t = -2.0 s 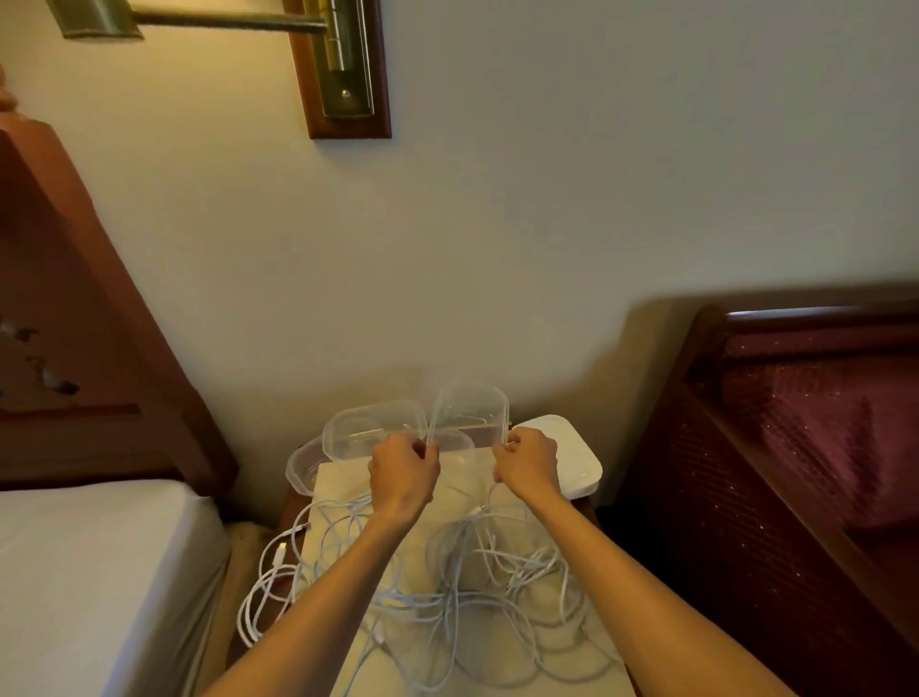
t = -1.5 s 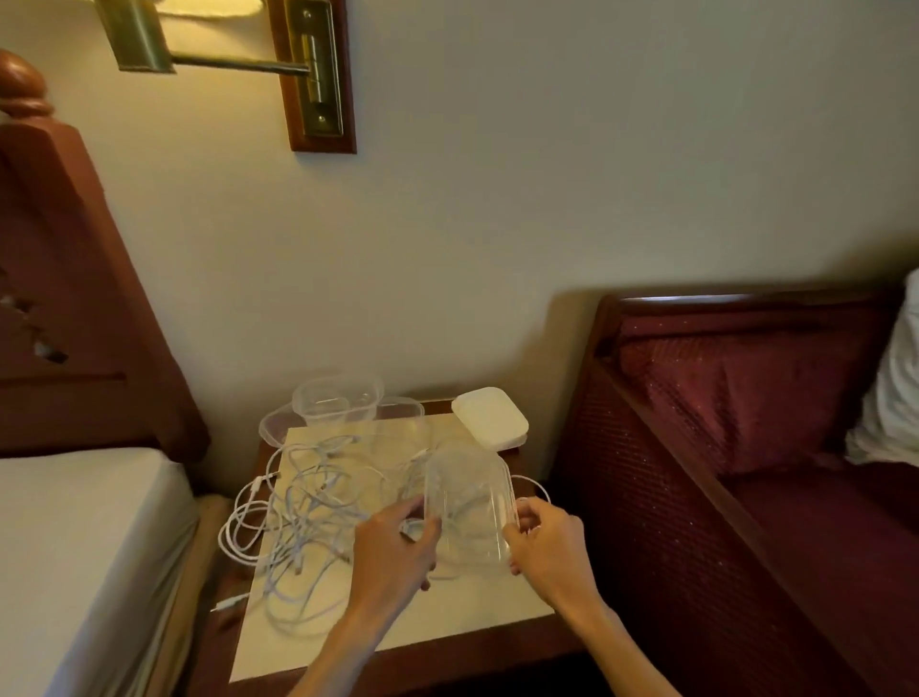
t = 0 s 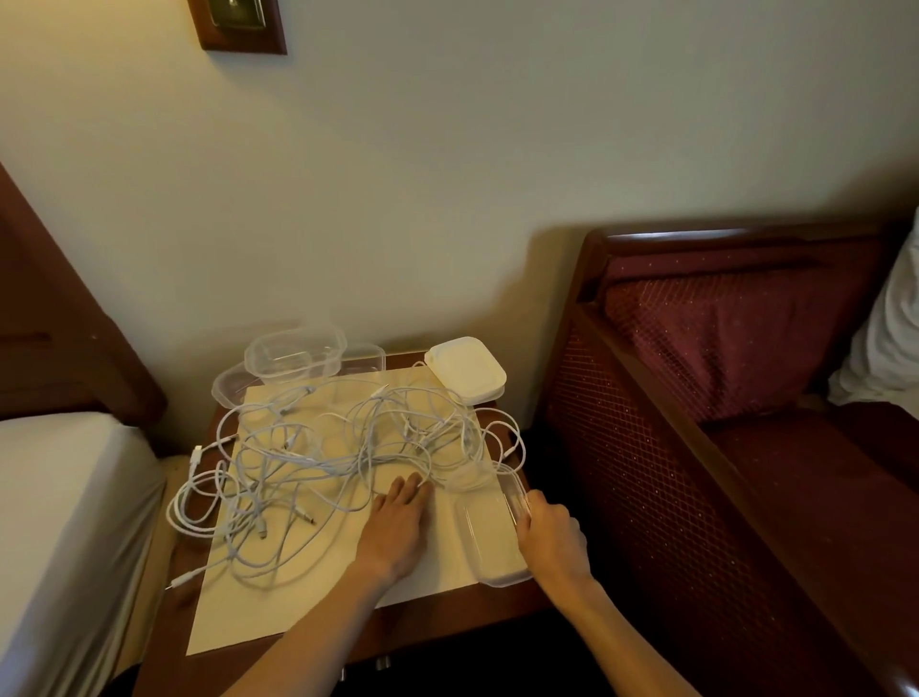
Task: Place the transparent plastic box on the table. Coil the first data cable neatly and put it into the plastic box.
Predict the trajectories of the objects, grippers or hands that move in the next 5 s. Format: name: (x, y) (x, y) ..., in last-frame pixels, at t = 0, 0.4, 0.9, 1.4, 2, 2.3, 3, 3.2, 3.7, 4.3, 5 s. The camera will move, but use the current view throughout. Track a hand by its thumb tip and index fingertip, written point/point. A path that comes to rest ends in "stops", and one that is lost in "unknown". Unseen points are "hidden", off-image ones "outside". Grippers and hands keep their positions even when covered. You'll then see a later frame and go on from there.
transparent plastic box: (495, 526) (475, 527) stops
white data cable: hidden hidden (426, 425) (381, 319) (349, 319) (354, 343) (373, 298) (384, 307) (365, 379) (357, 268) (323, 188)
left hand: (421, 508)/(427, 474) (426, 494)/(432, 490) (399, 443)/(397, 408) (359, 323)/(377, 322) (306, 353)/(322, 359) (332, 351)/(346, 350) (291, 508)/(296, 444) (295, 471)/(311, 452) (300, 445)/(292, 413) (309, 423)/(297, 372) (316, 292)/(340, 302)
right hand: (523, 508)/(527, 506) (498, 480)/(512, 469) (438, 396)/(437, 392) (389, 318)/(379, 329) (378, 312)/(398, 353) (367, 353)/(368, 365) (411, 275)/(397, 293) (431, 315)/(423, 293) (384, 369)/(373, 386) (388, 245)/(366, 254) (343, 158)/(312, 167)

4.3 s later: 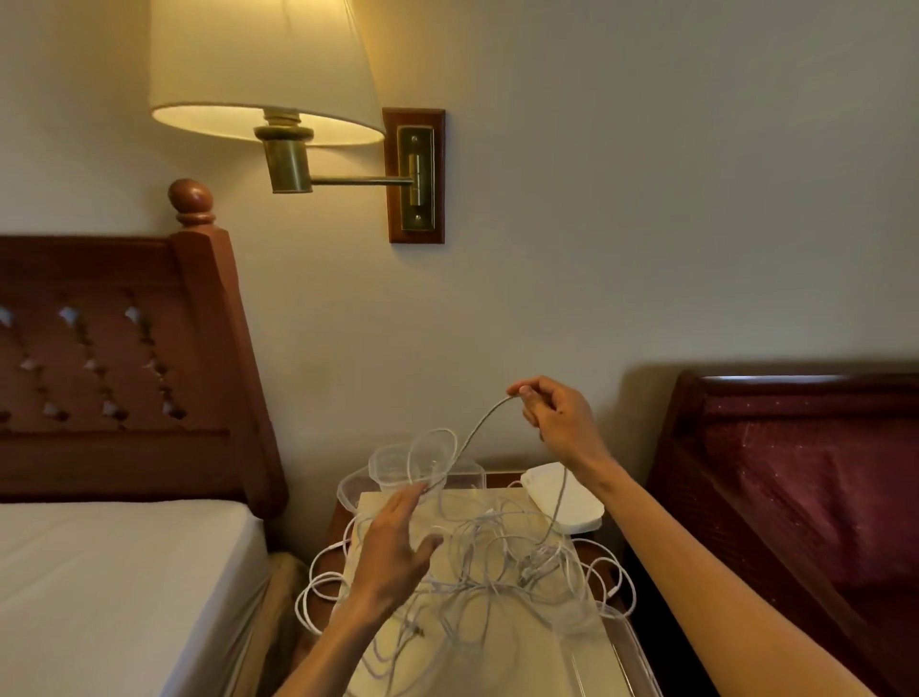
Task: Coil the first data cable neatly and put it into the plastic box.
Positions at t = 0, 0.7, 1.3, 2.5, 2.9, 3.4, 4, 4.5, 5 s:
white data cable: (500, 404) (492, 350) (468, 371) (468, 456) (448, 460) (433, 381) (436, 376) (448, 367) (417, 344)
left hand: (440, 534)/(435, 485) (476, 424)/(494, 433) (421, 342)/(439, 343) (444, 436)/(453, 437) (435, 407)/(455, 375) (407, 381)/(413, 347) (393, 358)/(408, 351) (423, 392)/(425, 334) (343, 329)/(364, 328)
right hand: (526, 387)/(508, 393) (510, 331)/(488, 337) (509, 475)/(499, 494) (494, 495)/(482, 489) (528, 468)/(519, 450) (456, 380)/(471, 411) (475, 403)/(471, 428) (478, 373)/(468, 393) (539, 446)/(528, 464)

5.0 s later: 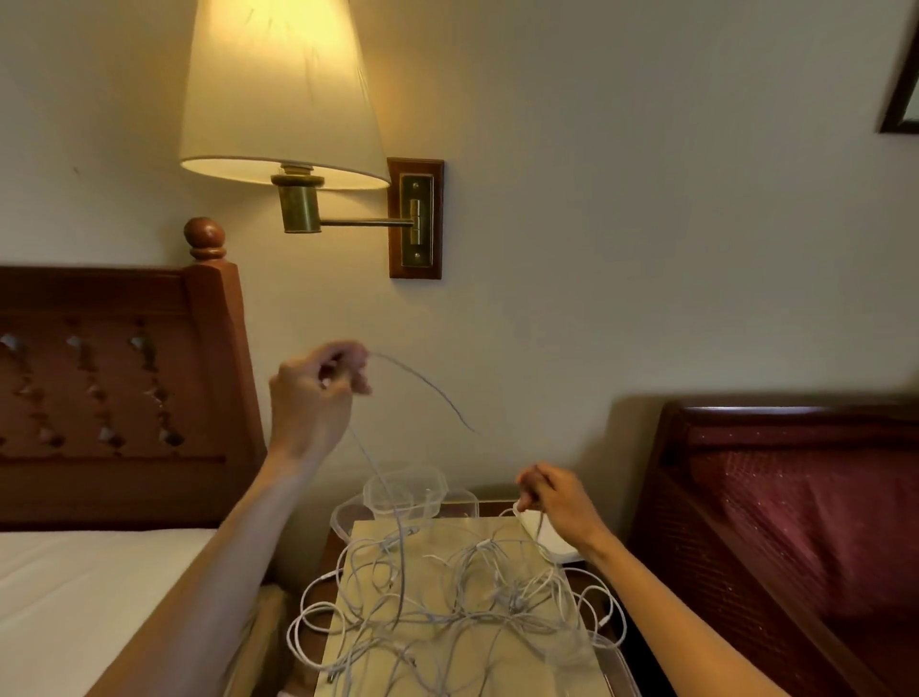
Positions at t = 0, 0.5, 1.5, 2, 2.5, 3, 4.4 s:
white data cable: (416, 374) (482, 438) (499, 426) (483, 419) (424, 384) (448, 414) (450, 448)
left hand: (349, 359)/(370, 359) (472, 455)/(486, 442) (492, 462)/(507, 480) (463, 431)/(482, 451) (308, 359)/(334, 361) (408, 401)/(420, 406) (396, 449)/(398, 387)
right hand: (531, 473)/(520, 490) (500, 432)/(488, 453) (496, 396)/(476, 388) (500, 399)/(487, 428) (522, 440)/(511, 471) (490, 438)/(489, 480) (493, 461)/(484, 489)

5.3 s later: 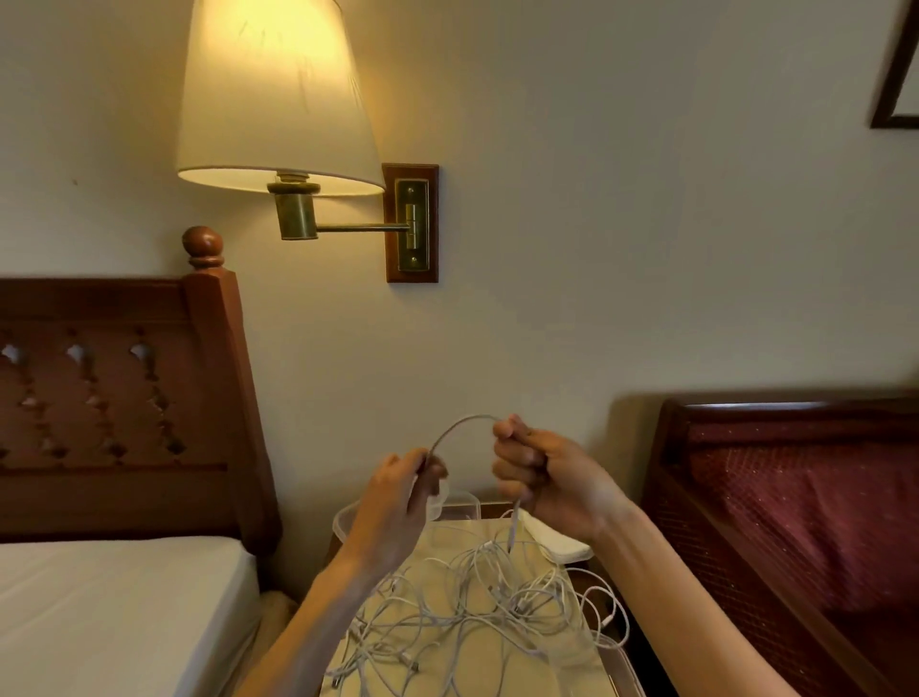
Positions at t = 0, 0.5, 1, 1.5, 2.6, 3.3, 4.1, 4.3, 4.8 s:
white data cable: (467, 418) (530, 447) (488, 439) (475, 443) (518, 418) (502, 389) (534, 372) (518, 381) (492, 415)
left hand: (437, 467)/(444, 481) (526, 544)/(468, 573) (463, 374)/(461, 402) (455, 394)/(457, 432) (524, 514)/(482, 535) (494, 334)/(489, 352) (502, 470)/(479, 493) (516, 409)/(498, 426) (485, 367)/(447, 376)
right hand: (506, 416)/(505, 435) (528, 399)/(506, 419) (499, 419)/(479, 443) (499, 413)/(493, 430) (524, 375)/(507, 399) (508, 347)/(487, 385) (533, 320)/(516, 345) (510, 340)/(492, 372) (496, 369)/(488, 411)

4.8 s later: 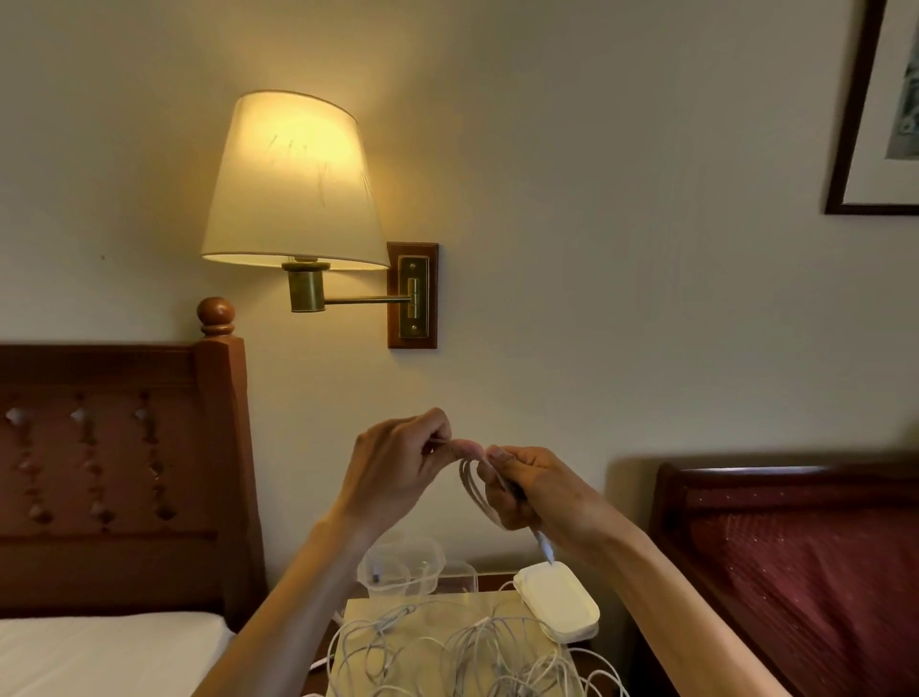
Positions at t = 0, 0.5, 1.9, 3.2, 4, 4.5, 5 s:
white data cable: (488, 489) (491, 479) (474, 447) (457, 457) (463, 483) (460, 475) (445, 480)
left hand: (482, 442)/(445, 449) (437, 529)/(453, 533) (462, 538)/(471, 574) (439, 408)/(442, 451) (439, 436)/(441, 477) (426, 429)/(427, 465) (407, 442)/(412, 472)
right hand: (491, 443)/(484, 484) (509, 438)/(517, 456) (504, 409)/(496, 433) (488, 448)/(476, 459) (472, 475)/(488, 475) (482, 509)/(493, 482) (467, 559)/(453, 552)

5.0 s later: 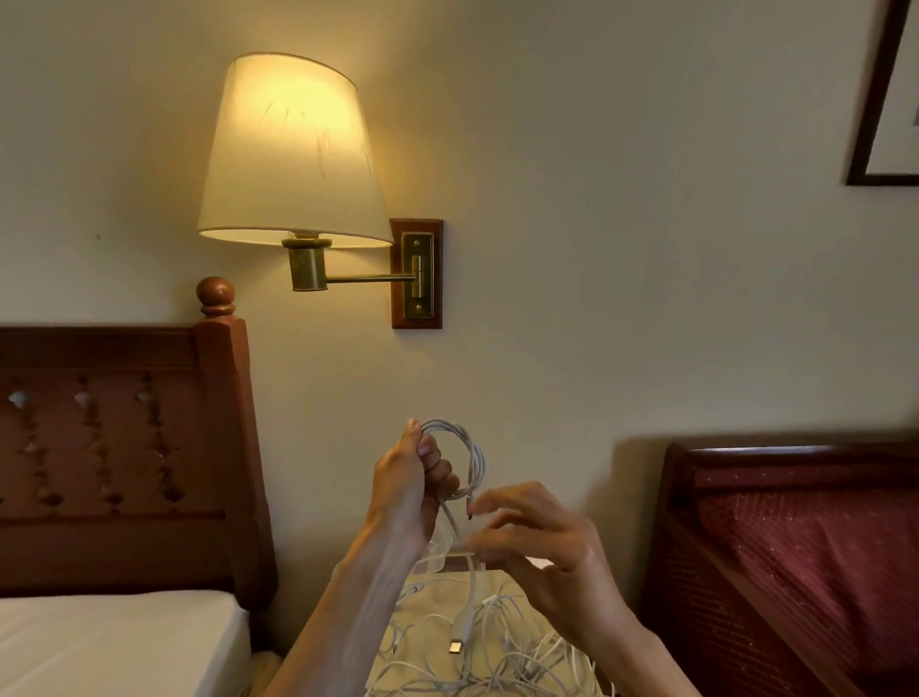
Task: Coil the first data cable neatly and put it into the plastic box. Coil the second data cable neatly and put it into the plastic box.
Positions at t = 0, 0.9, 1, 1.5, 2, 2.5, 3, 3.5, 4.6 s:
white data cable: (455, 460) (482, 461) (484, 467) (488, 475) (493, 492) (543, 638) outside outside outside
white data cable: hidden hidden hidden hidden hidden outside outside outside (477, 507)
left hand: (415, 422)/(421, 452) (443, 411)/(448, 452) (444, 416)/(448, 456) (448, 428)/(477, 468) (471, 455)/(467, 449) (488, 636)/(484, 615) outside outside (456, 496)/(471, 492)
right hand: (479, 539)/(464, 533) (520, 481)/(506, 478) (522, 475)/(505, 470) (505, 467)/(490, 456) (506, 477)/(491, 466) (559, 604)/(540, 596) outside outside (493, 540)/(479, 547)

